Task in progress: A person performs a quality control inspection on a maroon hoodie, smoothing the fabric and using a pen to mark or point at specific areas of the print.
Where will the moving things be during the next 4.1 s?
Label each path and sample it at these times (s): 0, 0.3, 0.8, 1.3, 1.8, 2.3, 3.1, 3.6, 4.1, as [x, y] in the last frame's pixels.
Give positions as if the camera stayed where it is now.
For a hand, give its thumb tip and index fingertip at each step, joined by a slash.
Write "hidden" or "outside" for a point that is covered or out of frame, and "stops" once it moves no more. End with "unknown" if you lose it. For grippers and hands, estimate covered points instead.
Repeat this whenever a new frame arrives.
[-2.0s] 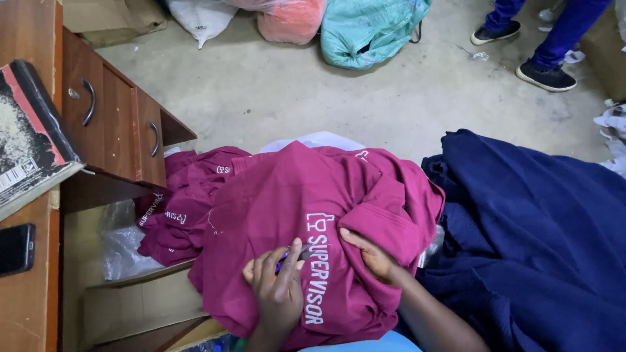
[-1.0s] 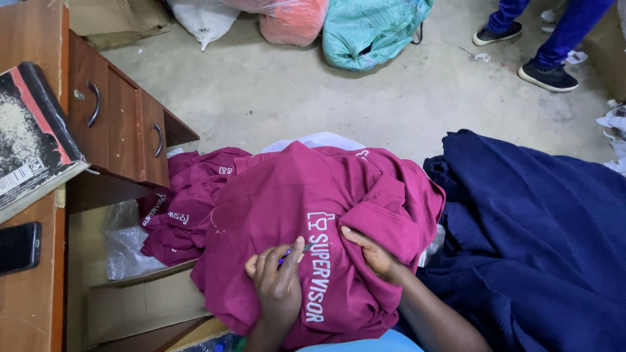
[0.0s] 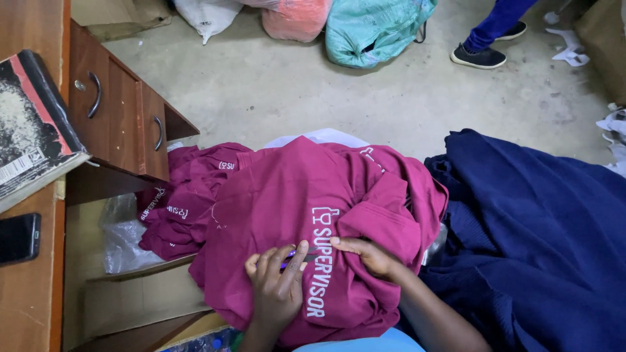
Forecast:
left hand: [298, 264]/[305, 244] [297, 264]/[305, 243] [302, 260]/[307, 242] [296, 258]/[305, 243] [303, 275]/[311, 256] [304, 274]/[311, 255] [299, 269]/[312, 253] [302, 267]/[308, 249] [308, 264]/[310, 244]
right hand: [343, 250]/[330, 241] [342, 248]/[330, 241] [344, 250]/[331, 241] [341, 249]/[328, 241] [332, 240]/[319, 241] [334, 242]/[321, 240] [333, 241]/[319, 240] [335, 245]/[321, 243] [334, 261]/[321, 259]

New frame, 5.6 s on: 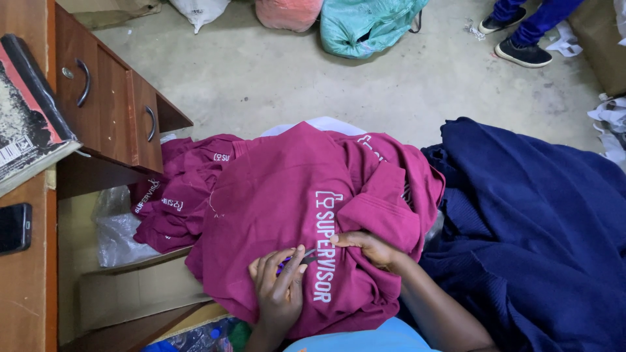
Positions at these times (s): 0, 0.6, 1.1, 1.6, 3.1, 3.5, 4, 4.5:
purple-handled thread snips: [294, 260] [296, 258] [298, 257] [297, 264] [307, 270] [308, 282] [324, 285] [314, 272]
left hand: [302, 264]/[303, 248] [301, 257]/[304, 247] [299, 256]/[305, 246] [308, 268]/[307, 252] [312, 268]/[319, 258] [315, 282]/[314, 264] [331, 288]/[335, 272] [323, 277]/[325, 258]
right hand: [337, 238]/[324, 240] [337, 239]/[325, 240] [336, 238]/[323, 241] [341, 244]/[326, 238] [332, 239]/[319, 240] [345, 285]/[337, 244] [341, 254]/[332, 232] [346, 255]/[332, 246]

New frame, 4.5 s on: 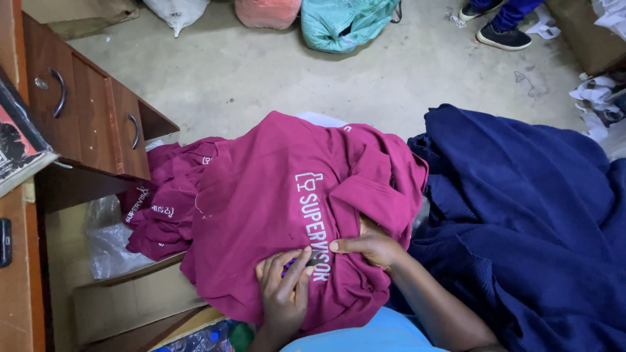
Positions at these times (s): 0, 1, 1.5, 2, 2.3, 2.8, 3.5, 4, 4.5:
right hand: [330, 245]/[317, 237] [331, 244]/[321, 240] [329, 246]/[320, 234] [330, 246]/[320, 238] [333, 247]/[324, 243] [330, 245]/[319, 226] [329, 238]/[318, 218] [328, 238]/[319, 219] [331, 238]/[319, 228]

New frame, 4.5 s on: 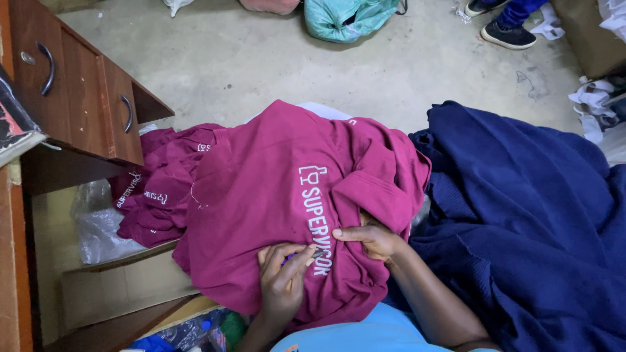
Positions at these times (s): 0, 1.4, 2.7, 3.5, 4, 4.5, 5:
purple-handled thread snips: [298, 257] [288, 275] [289, 268] [295, 288] [296, 286] [295, 282] [296, 280]
left hand: [310, 256]/[314, 246] [298, 277]/[298, 260] [300, 267]/[300, 257] [305, 291]/[306, 272] [305, 288]/[307, 270] [304, 279]/[307, 271] [305, 278]/[307, 267]
right hand: [333, 232]/[320, 222] [339, 230]/[323, 231] [339, 231]/[323, 230] [338, 227]/[329, 225] [339, 227]/[330, 226] [347, 231]/[336, 226] [345, 228]/[334, 223]

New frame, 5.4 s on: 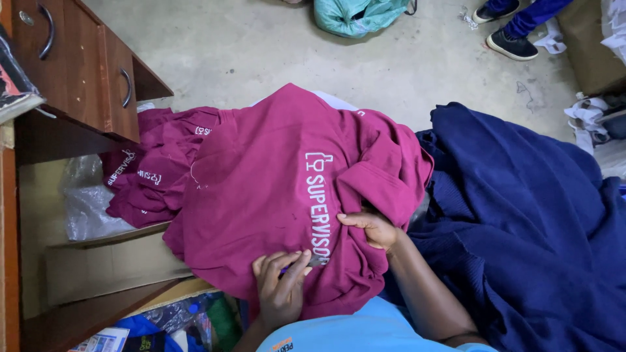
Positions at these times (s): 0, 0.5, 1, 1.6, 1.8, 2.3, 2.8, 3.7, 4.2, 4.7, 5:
purple-handled thread snips: [298, 265] [290, 240] [305, 168] [321, 184] [319, 191] [316, 193] [312, 195] [300, 200] hidden hidden hidden
maroon SUPERVISOR shirt: [301, 192] [306, 191] [314, 179] [311, 181] [310, 182] [304, 187] [305, 188] [299, 196] [315, 208] [327, 230] [340, 239]
left hand: [307, 264]/[307, 252] [302, 240]/[302, 222] [314, 171]/[317, 153] [324, 188]/[316, 170] [326, 191]/[316, 171] [323, 193]/[310, 177] [318, 197]/[307, 182] [308, 199]/[298, 182] [283, 202]/[294, 189] [253, 187]/[248, 173] [232, 193]/[229, 189]
right hand: [346, 222]/[337, 216] [345, 210]/[333, 182] [335, 167]/[318, 167] [334, 191]/[321, 184] [330, 184]/[313, 180] [328, 202]/[315, 188] [325, 188]/[309, 190] [329, 188]/[312, 189] [479, 182]/[473, 167] [362, 204]/[366, 164] [374, 214]/[380, 172]

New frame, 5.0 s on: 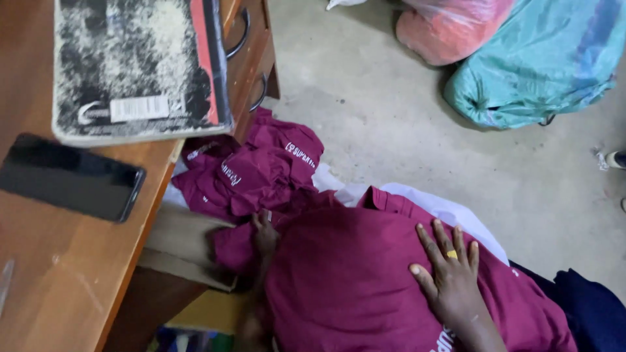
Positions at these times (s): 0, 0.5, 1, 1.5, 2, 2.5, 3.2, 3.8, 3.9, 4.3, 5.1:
purple-handled thread snips: hidden [267, 204] [248, 272] [273, 263] [311, 309] [322, 262] [309, 293] [341, 278] [339, 269] [336, 243] [381, 250]
maroon SUPERVISOR shirt: [249, 240] [279, 183] [371, 214] [376, 244] [372, 260] [369, 266] [370, 262] [371, 251] [373, 251] [376, 246] [375, 243]
left hand: [273, 229]/[270, 225] [281, 202]/[280, 202] [274, 269]/[274, 269] [286, 250]/[283, 248] [329, 308]/[322, 315] [345, 270]/[338, 255] [317, 269]/[325, 252] [355, 263]/[366, 244] [355, 258]/[365, 236] [353, 235]/[352, 214] [384, 254]/[377, 229]
right hand: [412, 267]/[420, 228] [397, 225]/[378, 225] [411, 231]/[403, 235] [411, 211]/[433, 231] [415, 250]/[434, 276] [414, 244]/[404, 238] [415, 241]/[402, 239] [459, 223]/[433, 206] [433, 242]/[408, 214] [399, 248]/[394, 227] [403, 268]/[383, 241]

